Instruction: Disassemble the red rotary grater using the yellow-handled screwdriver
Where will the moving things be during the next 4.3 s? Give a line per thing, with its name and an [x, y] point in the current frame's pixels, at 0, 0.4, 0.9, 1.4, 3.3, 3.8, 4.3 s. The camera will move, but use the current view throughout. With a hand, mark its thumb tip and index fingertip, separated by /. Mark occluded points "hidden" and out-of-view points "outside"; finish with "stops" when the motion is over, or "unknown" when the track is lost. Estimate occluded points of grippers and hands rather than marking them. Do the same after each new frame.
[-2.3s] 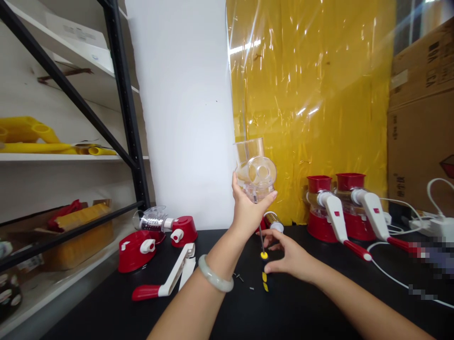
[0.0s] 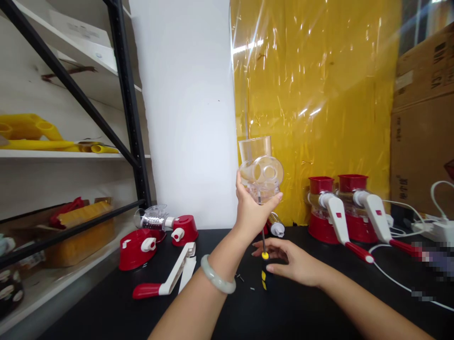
right hand: [263, 270]/[253, 251] [263, 278]/[253, 244] [265, 292]/[254, 242] [264, 286]/[253, 250] [263, 273]/[255, 240] [261, 269]/[256, 239] [261, 271]/[258, 235]

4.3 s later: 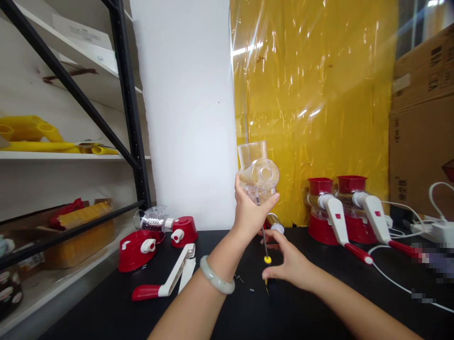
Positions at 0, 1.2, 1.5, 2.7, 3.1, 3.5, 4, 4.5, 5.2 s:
clear plastic grater housing: [258, 172] [237, 213] [221, 196] [242, 173] [245, 175] [248, 176] [251, 176] [253, 175] [257, 175]
yellow and black screwdriver: [267, 260] [282, 240] [272, 242] [267, 251] [267, 250] [267, 254] [268, 256] [269, 259] [267, 261]
left hand: [276, 197]/[238, 174] [251, 233]/[234, 216] [241, 212]/[223, 201] [264, 190]/[231, 177] unknown
right hand: [261, 273]/[258, 237] [275, 234]/[271, 238] [267, 246]/[262, 246] [262, 254]/[256, 254] [262, 253]/[256, 254] [262, 253]/[255, 255] [260, 255]/[253, 258] [277, 286]/[263, 267] [271, 300]/[255, 255]

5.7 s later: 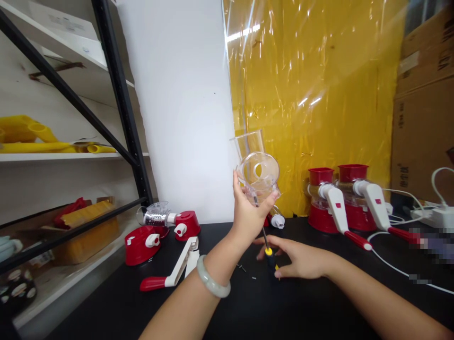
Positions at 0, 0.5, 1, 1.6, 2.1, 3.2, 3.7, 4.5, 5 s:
right hand: [273, 282]/[255, 246] [277, 286]/[257, 251] [277, 294]/[257, 249] [278, 291]/[254, 244] [274, 286]/[256, 252] [270, 279]/[258, 253] [271, 287]/[255, 239] [270, 278]/[254, 241] [272, 287]/[256, 243]

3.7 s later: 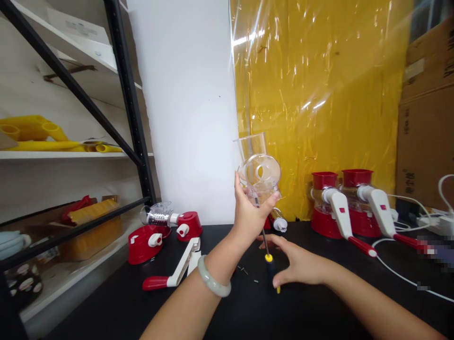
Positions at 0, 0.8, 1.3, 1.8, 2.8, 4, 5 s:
right hand: [273, 291]/[257, 241] [273, 281]/[257, 243] [274, 290]/[258, 246] [273, 283]/[258, 243] [273, 282]/[259, 241] [269, 272]/[258, 241] [268, 274]/[258, 245]

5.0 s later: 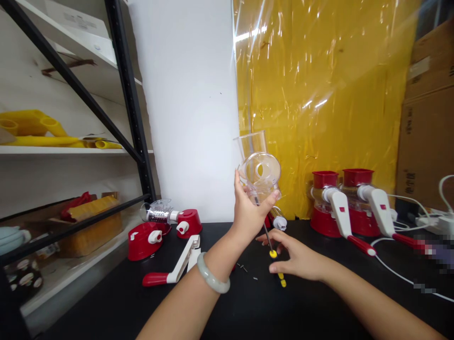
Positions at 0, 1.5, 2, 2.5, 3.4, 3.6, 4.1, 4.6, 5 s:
clear plastic grater housing: [258, 167] [261, 166] [259, 165] [255, 164] [247, 162] [246, 161] [246, 161] [251, 163] [258, 165]
right hand: [268, 271]/[258, 243] [261, 264]/[257, 257] [263, 263]/[255, 258] [266, 264]/[253, 260] [266, 263]/[256, 255] [265, 262]/[256, 253] [265, 260]/[255, 252] [262, 260]/[258, 252] [263, 265]/[257, 250]

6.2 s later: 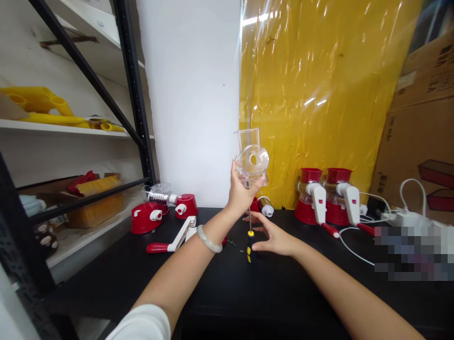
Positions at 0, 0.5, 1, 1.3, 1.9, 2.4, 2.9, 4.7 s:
right hand: [251, 249]/[245, 215] [251, 244]/[246, 218] [249, 246]/[247, 215] [249, 246]/[246, 217] [251, 246]/[244, 218] [255, 253]/[246, 225] [258, 259]/[243, 225] [284, 185]/[281, 176]

